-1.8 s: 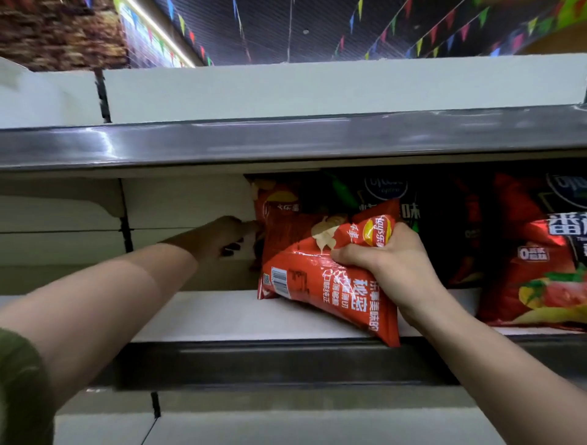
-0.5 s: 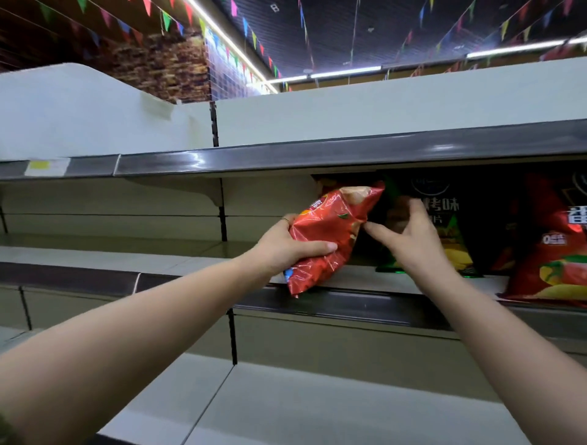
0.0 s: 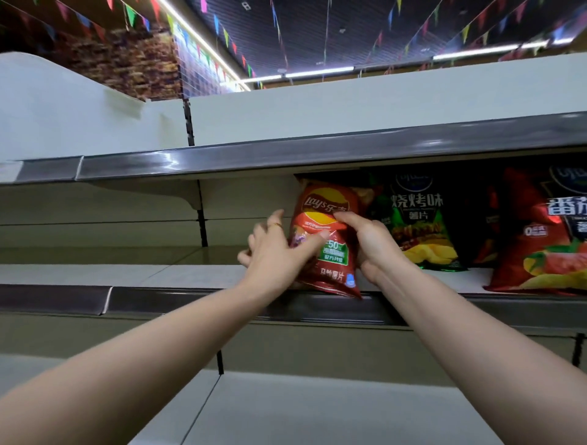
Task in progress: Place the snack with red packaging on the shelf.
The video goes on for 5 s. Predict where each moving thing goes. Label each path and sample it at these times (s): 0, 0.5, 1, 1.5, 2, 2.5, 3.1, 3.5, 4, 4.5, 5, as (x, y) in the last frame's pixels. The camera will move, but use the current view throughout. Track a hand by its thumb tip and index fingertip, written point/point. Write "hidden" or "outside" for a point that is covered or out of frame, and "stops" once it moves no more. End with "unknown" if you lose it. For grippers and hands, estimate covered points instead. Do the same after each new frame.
red Lay's chip bag: (326, 239) (318, 221) (322, 218) (315, 221) stops
left hand: (330, 234)/(283, 203) (318, 225)/(308, 235) (326, 229)/(312, 224) (302, 218)/(284, 208) (72, 398)/(40, 381) outside outside outside outside outside outside
right hand: (327, 214)/(335, 221) (317, 217)/(334, 217) (323, 221)/(340, 209) (316, 206)/(326, 202) (76, 365)/(89, 325) outside outside outside outside outside outside

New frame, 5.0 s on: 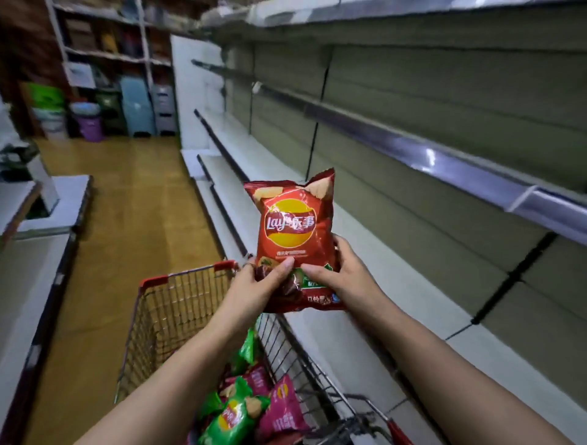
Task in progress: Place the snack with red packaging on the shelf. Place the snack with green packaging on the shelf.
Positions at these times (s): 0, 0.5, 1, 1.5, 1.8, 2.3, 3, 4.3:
red Lay's chip bag: (293, 243) outside hidden outside outside stops
green Lay's chip bag: (233, 417) (233, 417) (233, 417) (233, 417) (233, 417) (233, 417) (233, 417) (245, 348)
left hand: (299, 260)/(290, 258) outside unknown
right hand: (300, 269)/(312, 237) outside unknown

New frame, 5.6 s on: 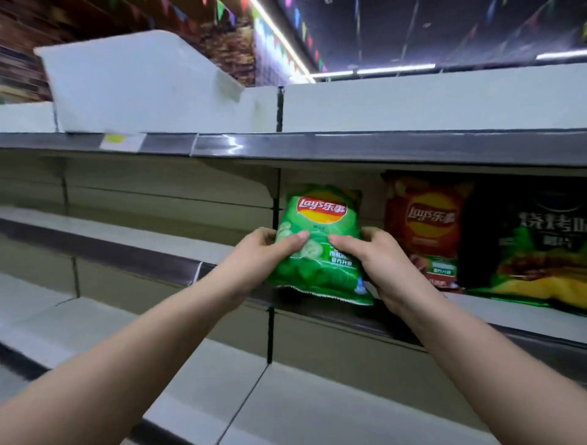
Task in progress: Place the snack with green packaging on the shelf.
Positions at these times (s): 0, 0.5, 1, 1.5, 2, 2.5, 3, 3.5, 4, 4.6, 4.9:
green Lay's chip bag: (321, 244) (344, 214) (345, 210) (341, 216) stops
left hand: (308, 233)/(293, 241) (334, 223)/(333, 218) (341, 232)/(328, 215) (258, 242)/(248, 223) outside outside outside outside outside outside outside/(24, 403)
right hand: (323, 241)/(333, 236) (354, 218)/(356, 219) (354, 219)/(361, 218) (267, 222)/(276, 201) outside outside outside outside outside outside (26, 417)/(54, 371)

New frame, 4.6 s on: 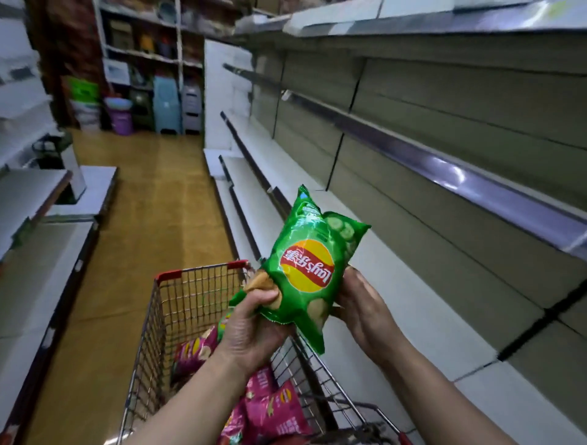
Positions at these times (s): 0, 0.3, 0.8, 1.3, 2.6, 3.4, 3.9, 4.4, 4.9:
green Lay's chip bag: (305, 266) (417, 283) outside (538, 336) outside outside stops
left hand: (283, 301)/(301, 265) (385, 334)/(387, 280) outside/(561, 147) (490, 333)/(474, 282) outside outside (302, 286)/(299, 262) (219, 319)/(212, 308) (215, 357)/(208, 350)
right hand: (337, 275)/(321, 261) (405, 299)/(409, 266) outside (549, 314)/(537, 258) outside outside (332, 262)/(338, 237) (244, 320)/(247, 303) (247, 352)/(255, 356)

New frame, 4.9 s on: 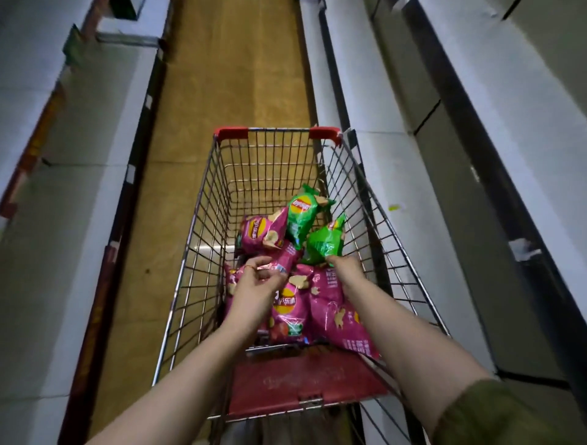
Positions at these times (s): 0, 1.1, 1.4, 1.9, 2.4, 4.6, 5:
green Lay's chip bag: (325, 242) (335, 218) (329, 218) hidden hidden hidden hidden
left hand: (284, 274)/(275, 260) (333, 280)/(305, 202) (341, 269)/(318, 214) unknown
right hand: (322, 258)/(330, 262) (349, 225)/(340, 241) (544, 162)/(462, 199) unknown

